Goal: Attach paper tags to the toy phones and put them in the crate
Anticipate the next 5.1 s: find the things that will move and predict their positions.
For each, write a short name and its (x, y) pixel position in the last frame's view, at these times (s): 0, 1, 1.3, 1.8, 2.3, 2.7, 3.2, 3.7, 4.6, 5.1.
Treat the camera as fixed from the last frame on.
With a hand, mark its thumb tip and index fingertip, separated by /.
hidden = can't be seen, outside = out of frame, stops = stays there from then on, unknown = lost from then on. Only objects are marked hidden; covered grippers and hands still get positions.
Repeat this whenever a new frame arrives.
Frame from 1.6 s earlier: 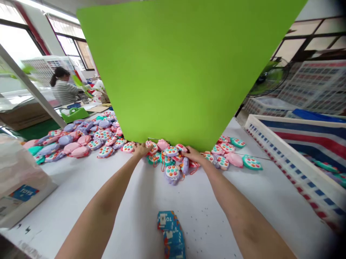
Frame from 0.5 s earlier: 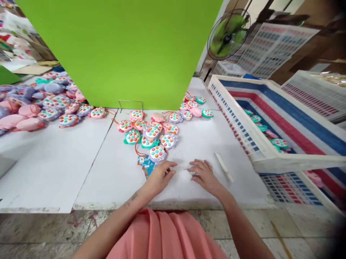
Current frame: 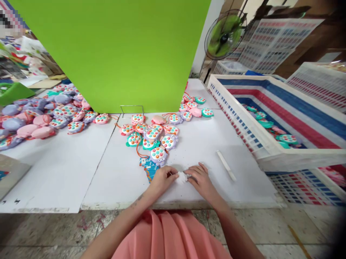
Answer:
blue paper tag: (145, 162) (145, 162) (145, 162) (145, 162) (145, 162) (145, 162) (143, 165) (143, 167) (162, 165) (164, 173)
bundle of white tag fasteners: (183, 177) (184, 170) (190, 170) stops
left hand: (177, 175)/(177, 174) (157, 160)/(158, 162) (165, 169)/(168, 172) (159, 176)/(161, 180) (164, 184)/(166, 187) (145, 160)/(144, 157) (144, 166)/(144, 160) (144, 166)/(142, 164) (161, 169)/(160, 166) (161, 176)/(163, 174)
right hand: (189, 176)/(185, 174) (190, 173)/(187, 169) (185, 175)/(181, 162) (177, 183)/(169, 181) (183, 163)/(175, 160) (176, 166)/(173, 168) (174, 170)/(169, 170) (172, 173)/(170, 172) (168, 168)/(168, 171) (167, 172)/(164, 168)

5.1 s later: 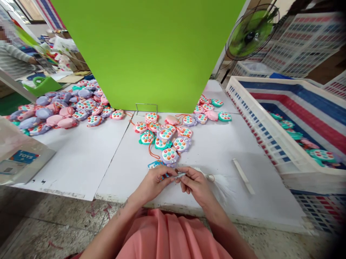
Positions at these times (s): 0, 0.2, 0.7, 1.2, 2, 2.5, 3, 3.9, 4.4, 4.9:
purple toy phone: (170, 155) (170, 155) (170, 155) (172, 156) (167, 153) (180, 161) (183, 167) (185, 164) (186, 162) (182, 164)
blue paper tag: (177, 176) (175, 179) (178, 192) (190, 177) (195, 175) (187, 172) (187, 173) hidden hidden hidden
left hand: (175, 179)/(177, 177) (174, 177)/(180, 172) (178, 181)/(180, 183) (173, 163)/(174, 157) (178, 160)/(179, 160) (182, 155)/(182, 157) (187, 162)/(189, 164) (195, 177)/(200, 178) (194, 184)/(198, 186) (184, 168)/(181, 165)
right hand: (181, 175)/(177, 170) (180, 179)/(178, 178) (180, 183)/(182, 188) (192, 173)/(193, 178) (197, 172)/(197, 177) (188, 167)/(190, 173) (188, 165)/(189, 170) (190, 164)/(189, 165) (188, 166)/(188, 166) (188, 166)/(185, 167)

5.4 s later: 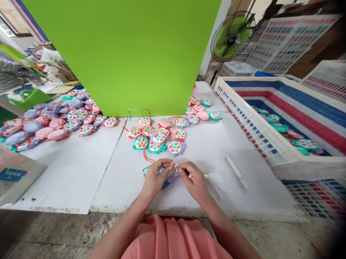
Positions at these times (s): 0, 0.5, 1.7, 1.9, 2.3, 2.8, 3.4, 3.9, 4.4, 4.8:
purple toy phone: (173, 170) (174, 171) (221, 152) hidden hidden hidden hidden hidden hidden hidden
blue paper tag: (147, 170) (147, 170) (147, 170) (147, 170) (147, 170) (148, 170) (148, 170) (153, 166) (165, 169) (168, 170)
left hand: (171, 167)/(172, 162) (172, 169)/(174, 161) (174, 172)/(177, 169) (176, 174)/(178, 172) (185, 169)/(185, 170) (164, 161)/(166, 163) (149, 170)/(146, 167) (156, 167)/(156, 166) (167, 169)/(167, 171) (168, 170)/(173, 166)
right hand: (180, 169)/(178, 171) (181, 169)/(177, 169) (233, 138)/(231, 138) unknown

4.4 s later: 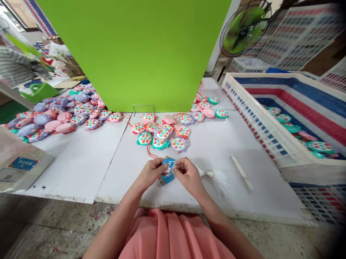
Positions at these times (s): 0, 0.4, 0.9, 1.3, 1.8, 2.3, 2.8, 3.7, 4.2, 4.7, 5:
purple toy phone: (164, 132) (164, 132) (164, 132) (164, 132) (164, 134) (169, 145) (184, 164) (185, 171) (184, 172) (183, 173) (178, 171)
blue paper tag: (169, 165) (172, 166) (173, 181) (179, 172) (182, 172) (183, 170) (186, 171) (186, 173) (183, 173) (181, 173) (179, 173)
left hand: (170, 165)/(170, 167) (172, 166)/(176, 163) (174, 171)/(176, 172) (155, 140)/(157, 140) (155, 137)/(157, 139) (175, 145)/(175, 147) (186, 162)/(189, 161) (190, 165)/(194, 164) (195, 183)/(193, 184) (184, 166)/(182, 165) (178, 165)/(177, 164)
right hand: (175, 169)/(176, 166) (176, 166)/(176, 157) (177, 169)/(174, 174) (181, 171)/(183, 174) (185, 171)/(186, 175) (186, 168)/(187, 172) (186, 166)/(189, 170) (186, 163)/(186, 164) (185, 165)/(185, 163) (185, 165)/(183, 165) (182, 166)/(179, 165)

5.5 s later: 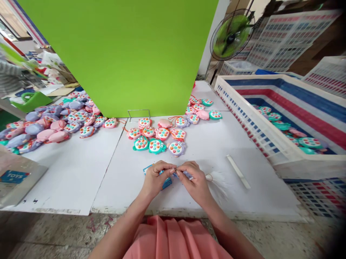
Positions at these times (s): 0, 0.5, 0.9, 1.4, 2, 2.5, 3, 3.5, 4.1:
purple toy phone: (181, 175) (183, 175) (182, 177) (194, 159) hidden hidden hidden hidden hidden
blue paper tag: (178, 176) (179, 180) (179, 182) (206, 148) hidden hidden hidden hidden hidden
blue paper tag: (147, 170) (147, 170) (147, 170) (147, 170) (147, 170) (147, 170) (147, 170) (153, 175) (163, 181)
bundle of white tag fasteners: (211, 178) (211, 178) (211, 178) (211, 178) (211, 178) (206, 183) (197, 181) (206, 182) (206, 182)
left hand: (174, 170)/(175, 168) (177, 171)/(177, 169) (177, 174)/(177, 171) (172, 170)/(174, 165) (176, 181)/(180, 177) (183, 182)/(186, 179) (180, 180)/(182, 180) (160, 171)/(161, 172) (167, 177)/(167, 179)
right hand: (179, 171)/(177, 173) (179, 173)/(178, 175) (179, 175)/(178, 177) (219, 136)/(217, 138) (213, 156)/(210, 146) (185, 183)/(182, 166) (183, 183)/(178, 174) (184, 180)/(183, 167) (193, 171)/(190, 172)

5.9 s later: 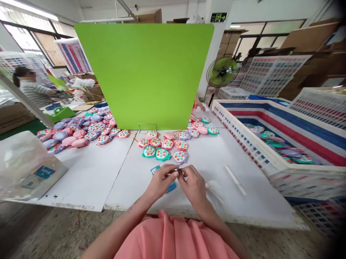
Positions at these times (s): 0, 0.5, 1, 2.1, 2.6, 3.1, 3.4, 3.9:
blue paper tag: (178, 171) (175, 171) (178, 176) (187, 157) (187, 160) (185, 165) (186, 162) (188, 165)
left hand: (177, 172)/(180, 168) (171, 167)/(177, 164) (177, 166)/(186, 162) (182, 153)/(180, 155) (185, 151)/(182, 155) (185, 151)/(181, 155) (184, 149)/(182, 153) (189, 157)/(189, 160)
right hand: (182, 172)/(181, 175) (176, 164)/(172, 164) (180, 165)/(180, 175) (190, 155)/(189, 158) (186, 158)/(185, 161) (184, 161)/(183, 165) (187, 158)/(187, 163) (188, 159)/(189, 164)

